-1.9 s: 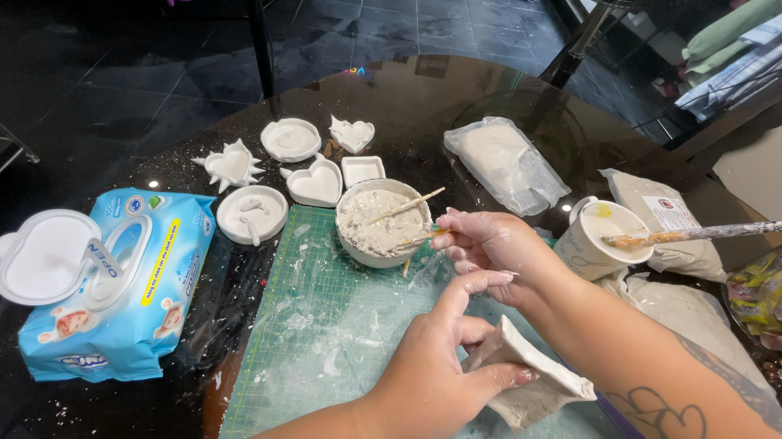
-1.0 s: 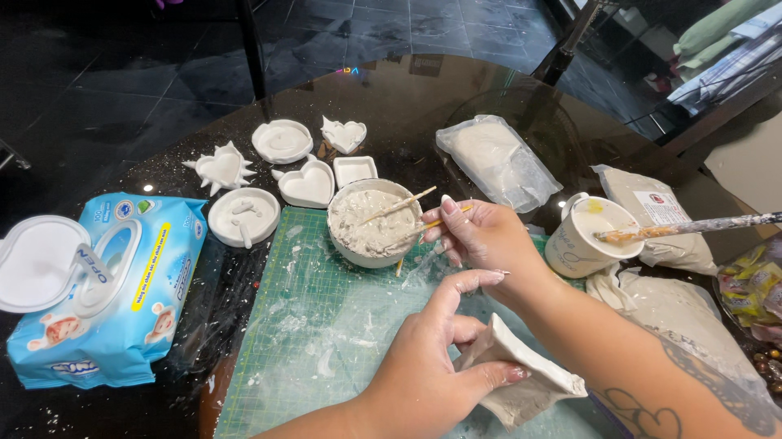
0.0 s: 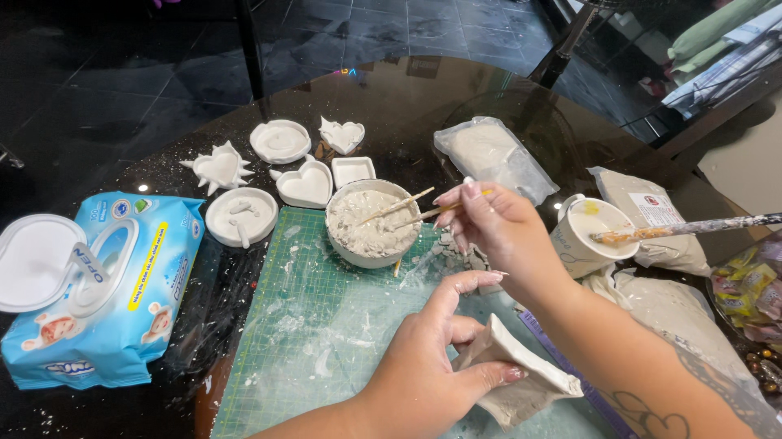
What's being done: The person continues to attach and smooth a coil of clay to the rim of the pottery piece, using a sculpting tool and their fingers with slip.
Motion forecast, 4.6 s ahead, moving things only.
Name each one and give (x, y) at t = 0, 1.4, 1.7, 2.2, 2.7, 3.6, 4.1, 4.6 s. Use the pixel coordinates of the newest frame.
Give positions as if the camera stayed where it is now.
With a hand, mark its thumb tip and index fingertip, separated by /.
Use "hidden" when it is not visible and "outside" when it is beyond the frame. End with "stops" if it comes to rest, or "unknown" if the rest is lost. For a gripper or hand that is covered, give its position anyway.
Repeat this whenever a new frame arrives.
yellow sculpting tool with clay-coated tip: (437, 211) (509, 187) (612, 280) (599, 339) (587, 346) (586, 347) (602, 352) (593, 351)
left hand: (516, 371)/(501, 283) (516, 366)/(498, 278) (504, 356)/(485, 271) (508, 362)/(492, 280) (518, 364)/(491, 280) (517, 359)/(496, 291) (520, 359)/(497, 285) (523, 364)/(498, 286)
right hand: (467, 187)/(442, 202) (552, 184)/(538, 179) (656, 252)/(644, 257) (611, 303)/(596, 283) (592, 308)/(572, 293) (590, 306)/(574, 294) (612, 309)/(593, 287) (605, 313)/(581, 294)

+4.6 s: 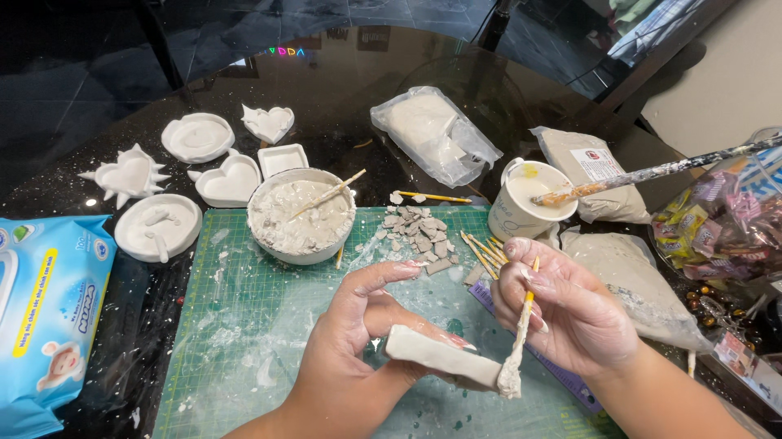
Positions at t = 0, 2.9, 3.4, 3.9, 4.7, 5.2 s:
square clay dish with pointed corners: (446, 361) (411, 362) (454, 394) (455, 397) (429, 348) (420, 335)
yellow sculpting tool with clay-coated tip: (524, 323) (563, 404) (449, 224) (349, 199) (346, 224) (346, 224)
left hand: (448, 352)/(417, 272) (409, 351)/(390, 237) (432, 363)/(437, 358) (428, 363)/(434, 339) (429, 346)/(375, 284) (420, 332)/(369, 273)
right hand: (533, 283)/(510, 266) (717, 402)/(687, 436) (472, 220)/(472, 220) (371, 180)/(372, 190) (615, 256)/(518, 225) (649, 325)/(517, 281)

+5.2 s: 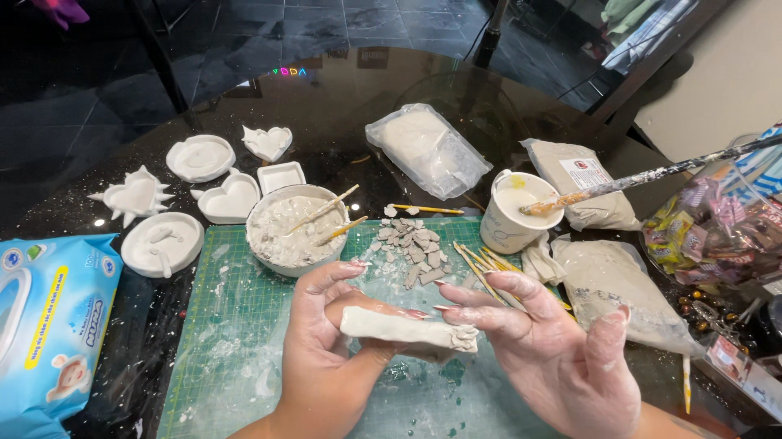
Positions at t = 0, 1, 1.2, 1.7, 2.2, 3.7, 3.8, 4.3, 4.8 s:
square clay dish with pointed corners: (408, 334) (417, 357) (420, 358) (428, 370) (427, 372) (413, 349) (418, 350) (411, 358) (401, 351)
left hand: (409, 332)/(359, 276) (413, 337)/(380, 263) (416, 339)/(382, 267) (427, 358)/(407, 278) (428, 362)/(410, 279) (417, 342)/(369, 268) (418, 343)/(370, 269) (403, 345)/(370, 337) (360, 373)/(360, 364)
right hand: (618, 316)/(495, 278) (650, 410)/(535, 298) (648, 400)/(550, 294) (636, 352)/(505, 289) (653, 358)/(521, 291) (583, 409)/(551, 364) (605, 433)/(563, 370) (573, 435)/(581, 359) (506, 351)/(493, 336)

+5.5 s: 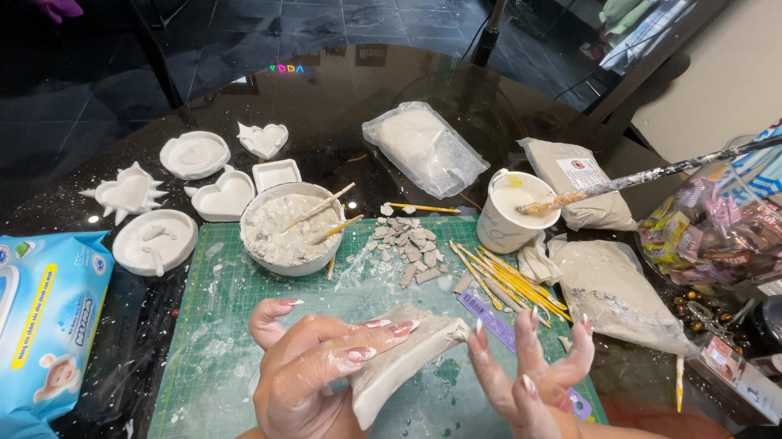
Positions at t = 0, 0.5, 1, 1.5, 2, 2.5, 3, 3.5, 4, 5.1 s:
square clay dish with pointed corners: (406, 356) (407, 358) (413, 361) (410, 360) (411, 352) (430, 377) (435, 380) (436, 382) (440, 382) (443, 391)
left hand: (377, 359)/(359, 361) (374, 365)/(357, 362) (387, 358)/(370, 362) (403, 347)/(367, 355) (411, 354)/(364, 337) (426, 371)/(387, 289) (431, 375)/(401, 291) (434, 377)/(411, 293) (434, 378)/(412, 293) (434, 398)/(425, 293)
right hand: (599, 346)/(542, 323) (564, 338)/(504, 323) (611, 342)/(493, 327) (503, 370)/(501, 369) (517, 362)/(486, 329) (626, 371)/(537, 284) (647, 379)/(532, 307) (672, 389)/(553, 323) (648, 381)/(527, 300) (637, 420)/(497, 333)

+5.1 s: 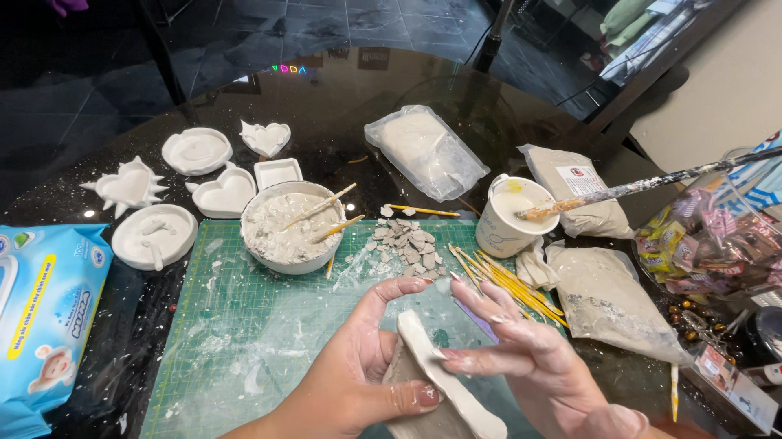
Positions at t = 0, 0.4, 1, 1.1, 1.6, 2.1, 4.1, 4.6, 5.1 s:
square clay dish with pointed corners: (440, 388) (431, 381) (413, 363) (412, 364) (410, 364) (414, 365) (390, 327) (396, 322) (400, 327)
left hand: (432, 394)/(424, 291) (427, 379)/(414, 285) (409, 342)/(394, 270) (407, 342)/(392, 269) (409, 344)/(393, 270) (411, 343)/(393, 270) (390, 319)/(339, 275) (399, 325)/(342, 284) (400, 332)/(340, 290)
right hand: (630, 415)/(496, 330) (754, 400)/(624, 331) outside/(511, 412) (504, 436)/(503, 424) (511, 428)/(493, 403) (573, 432)/(568, 369) (588, 416)/(503, 281) (524, 349)/(489, 283) (560, 329)/(510, 282)

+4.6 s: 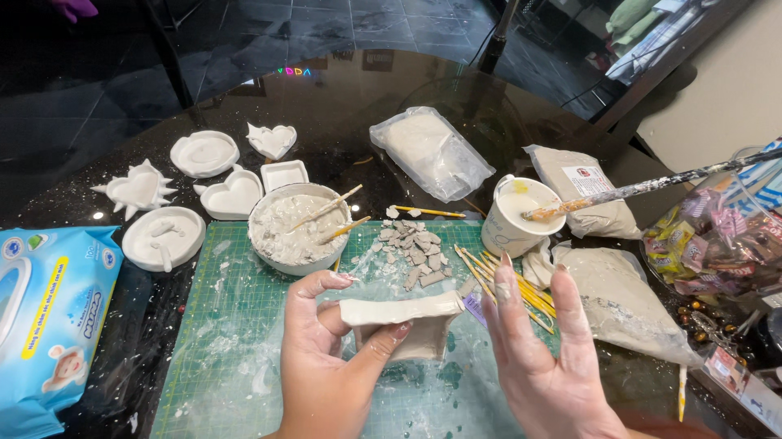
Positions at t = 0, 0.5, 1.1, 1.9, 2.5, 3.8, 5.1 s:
square clay dish with pointed corners: (401, 326) (405, 332) (412, 352) (407, 345) (422, 353) (424, 365) (416, 364)
left hand: (404, 329)/(347, 288) (405, 336)/(345, 294) (408, 327)/(369, 275) (404, 325)/(360, 278) (421, 339)/(379, 285) (420, 346)/(402, 286) (417, 343)/(402, 286)
right hand: (531, 353)/(494, 287) (566, 333)/(516, 286) (601, 385)/(527, 281) (554, 390)/(519, 311) (626, 336)/(526, 266) (676, 353)/(540, 266) (567, 412)/(565, 365)

